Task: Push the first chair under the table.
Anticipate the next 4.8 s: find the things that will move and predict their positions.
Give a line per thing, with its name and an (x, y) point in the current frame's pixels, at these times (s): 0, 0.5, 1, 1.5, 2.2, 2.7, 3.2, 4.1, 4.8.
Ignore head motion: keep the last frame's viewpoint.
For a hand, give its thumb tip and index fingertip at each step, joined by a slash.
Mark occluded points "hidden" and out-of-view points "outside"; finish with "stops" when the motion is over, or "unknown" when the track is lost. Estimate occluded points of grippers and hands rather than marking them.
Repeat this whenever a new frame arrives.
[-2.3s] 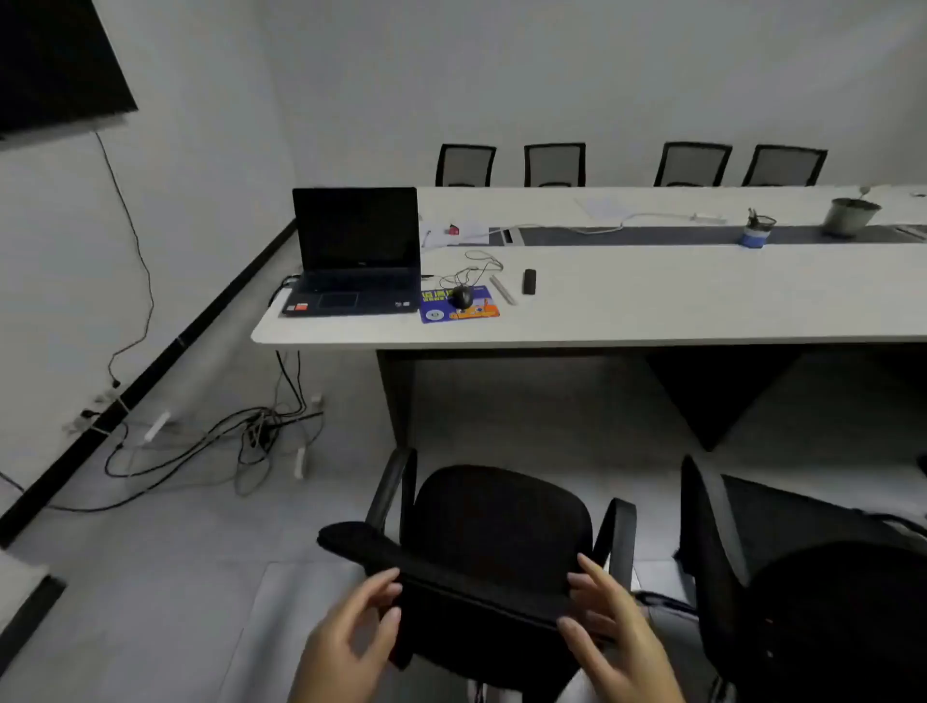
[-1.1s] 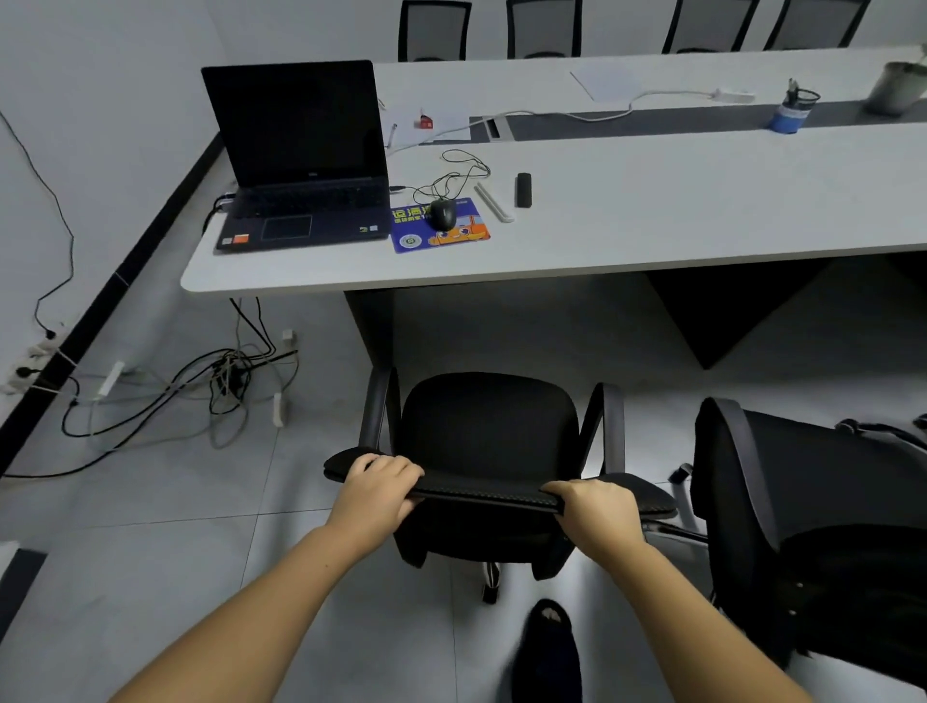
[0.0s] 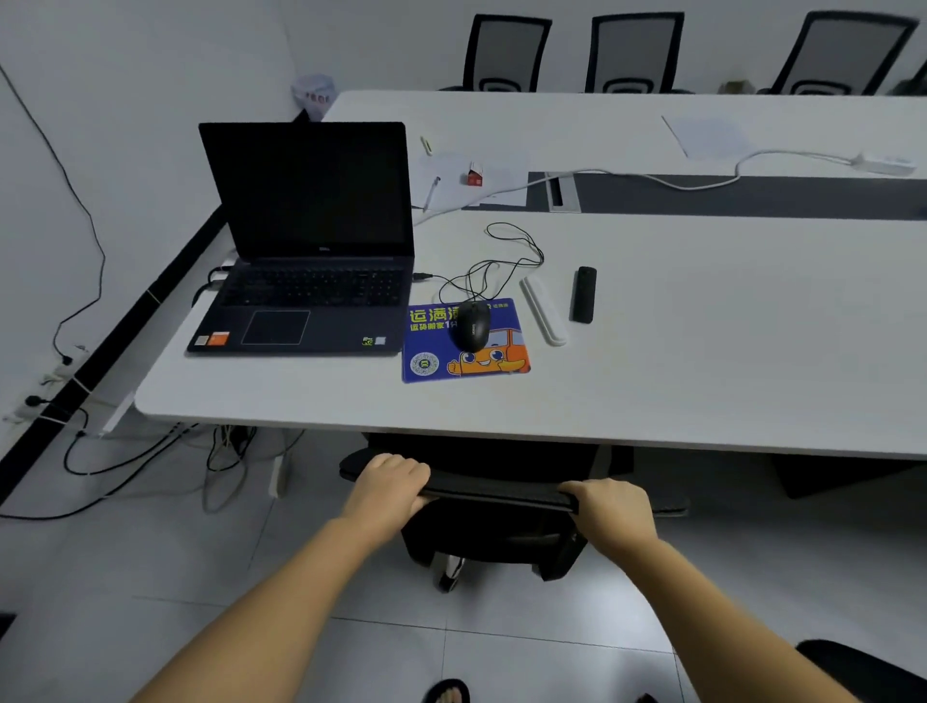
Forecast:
black mesh office chair: (495, 504) (501, 491) stops
left hand: (415, 531)/(411, 504) (448, 480)/(432, 461) (464, 506)/(459, 457) outside outside unknown
right hand: (574, 495)/(553, 476) (577, 469)/(558, 457) (597, 541)/(602, 475) outside outside unknown

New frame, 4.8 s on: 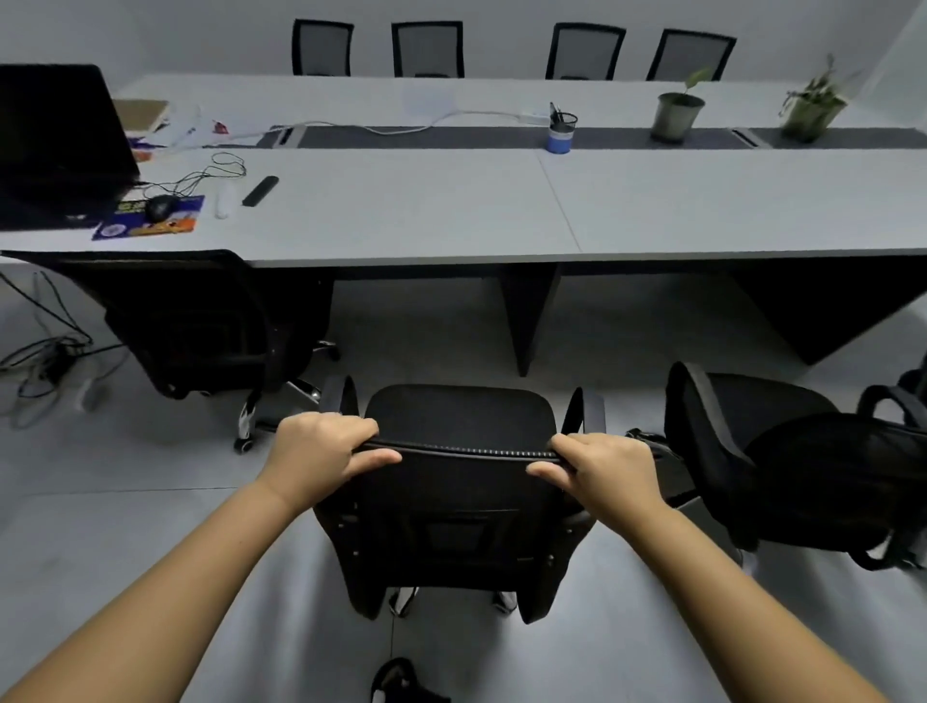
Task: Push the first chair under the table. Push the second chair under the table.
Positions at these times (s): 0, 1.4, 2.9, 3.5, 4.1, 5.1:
black mesh office chair: (456, 493) (457, 353) (423, 310) (451, 304) stops
left hand: (400, 436)/(355, 447) (414, 264)/(391, 272) (384, 194)/(357, 215) (380, 207)/(377, 196) (451, 289)/(466, 262) (835, 513)/(887, 496)
right hand: (530, 448)/(571, 462) (506, 256)/(521, 262) (463, 220)/(478, 221) (464, 212)/(471, 182) (545, 334)/(564, 308) outside

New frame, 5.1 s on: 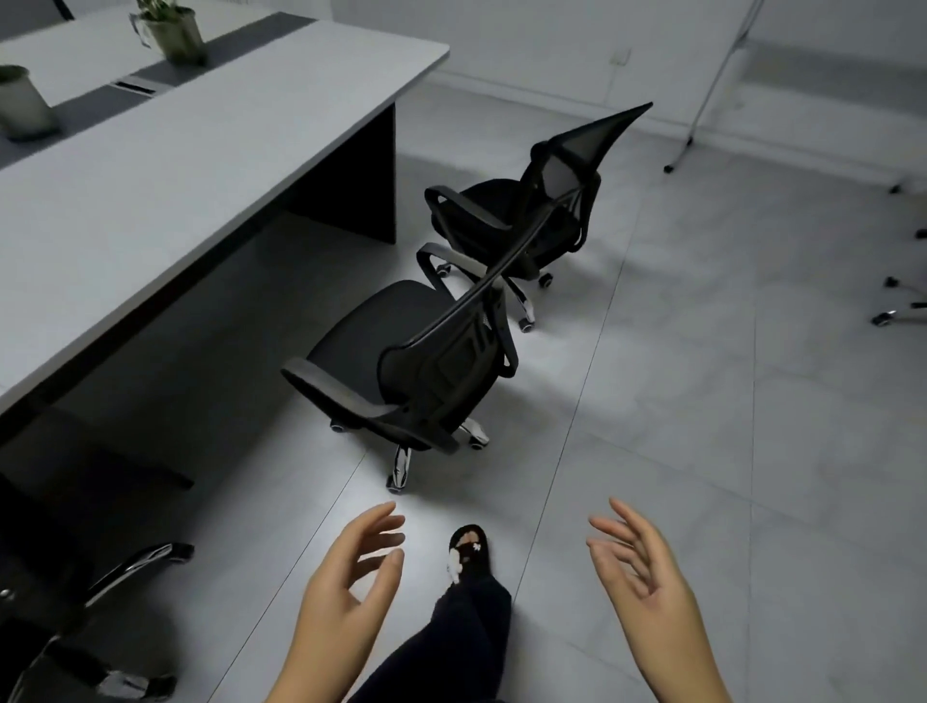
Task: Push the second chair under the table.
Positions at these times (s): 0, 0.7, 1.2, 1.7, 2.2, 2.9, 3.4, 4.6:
black mesh office chair: (413, 362) (413, 362) (425, 363) (395, 359) (319, 354) (263, 369) (260, 368) (231, 385)
left hand: (404, 555)/(410, 519) (452, 301)/(455, 257) (473, 330)/(464, 311) (425, 318)/(420, 302) (281, 287)/(282, 280) (147, 283)/(157, 271) (149, 286)/(157, 277) (305, 237)/(289, 190)
right hand: (590, 553)/(601, 506) (567, 256)/(566, 224) (532, 250)/(509, 241) (496, 248)/(475, 249) (359, 222)/(342, 229) (243, 211)/(230, 224) (238, 216)/(223, 224) (399, 185)/(387, 163)

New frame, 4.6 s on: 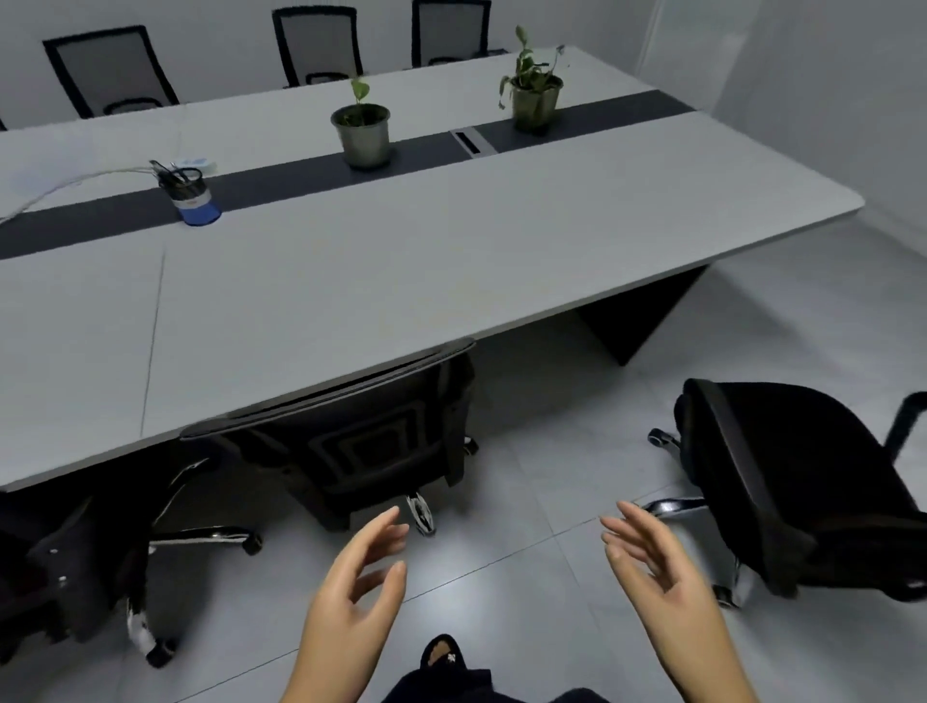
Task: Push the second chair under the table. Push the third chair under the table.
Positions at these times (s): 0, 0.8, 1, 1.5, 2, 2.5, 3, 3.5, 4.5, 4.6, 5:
black mesh office chair: (811, 486) (811, 486) (811, 486) (811, 486) (824, 505) (788, 493) (706, 449) (634, 404) (600, 372) stops
left hand: (398, 570)/(408, 517) outside outside outside outside outside (858, 466)/(850, 446) (711, 384)/(712, 371) (630, 304)/(634, 300) (623, 305)/(626, 300) (622, 305)/(624, 299)
right hand: (605, 556)/(609, 511) outside outside outside outside outside outside (818, 364)/(794, 362) (715, 276)/(713, 282) (712, 275)/(709, 281) (710, 280)/(685, 270)

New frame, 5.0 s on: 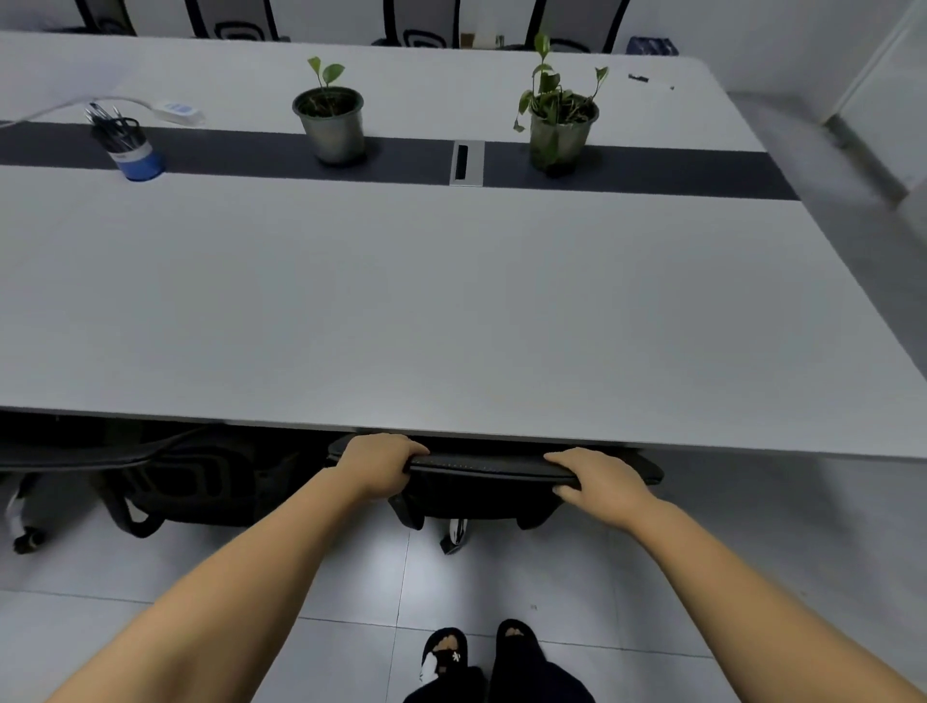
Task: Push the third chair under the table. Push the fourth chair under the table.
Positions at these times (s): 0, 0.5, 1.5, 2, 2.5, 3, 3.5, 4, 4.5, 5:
black mesh office chair: (478, 486) (491, 467) stops
left hand: (405, 469)/(431, 457) (426, 503)/(443, 450) outside outside outside outside outside outside (913, 50)/outside outside
right hand: (555, 486)/(544, 449) (631, 553)/(660, 494) outside outside outside outside outside outside outside outside

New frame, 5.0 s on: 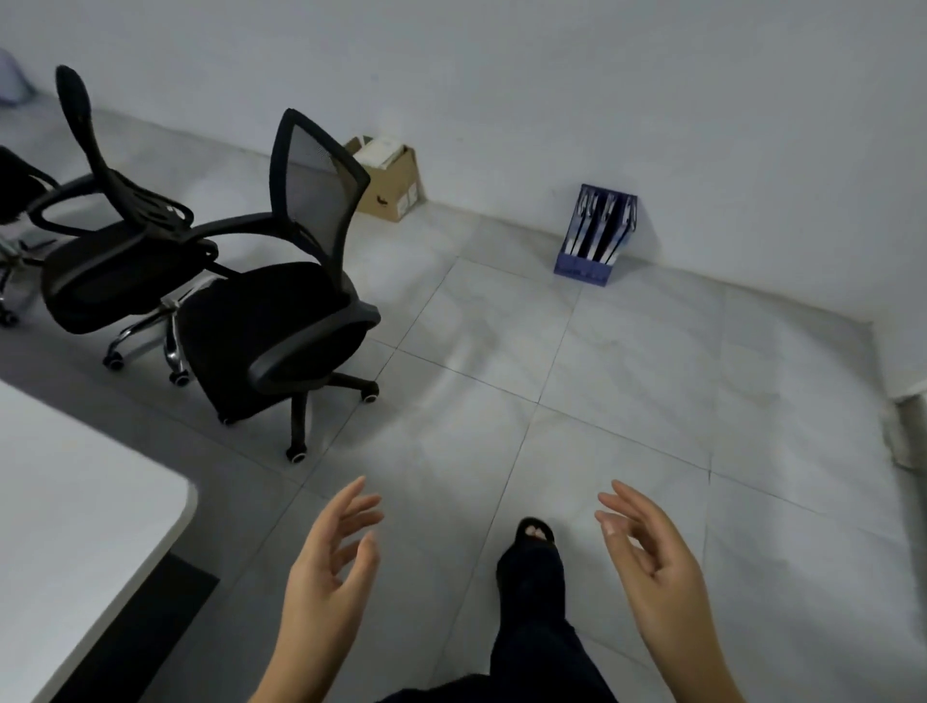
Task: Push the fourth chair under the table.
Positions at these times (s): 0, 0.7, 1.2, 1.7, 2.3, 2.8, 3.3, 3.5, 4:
black mesh office chair with black base: (275, 304) (275, 304) (275, 304) (275, 304) (275, 304) (288, 286) (240, 307) (213, 327) (176, 359)
left hand: (375, 538)/(377, 485) (454, 215)/(452, 176) (401, 126)/(397, 83) (361, 97)/(342, 69) (335, 128)/(311, 116) (360, 177)/(337, 176) (278, 189)/(256, 193) (243, 214)/(221, 217) (219, 237)/(196, 236)
right hand: (601, 528)/(603, 490) (568, 193)/(564, 175) (485, 99)/(479, 86) (386, 58)/(374, 44) (308, 95)/(288, 92) (311, 139)/(302, 143) (250, 155)/(239, 159) (227, 174)/(214, 179) (169, 200)/(154, 204)

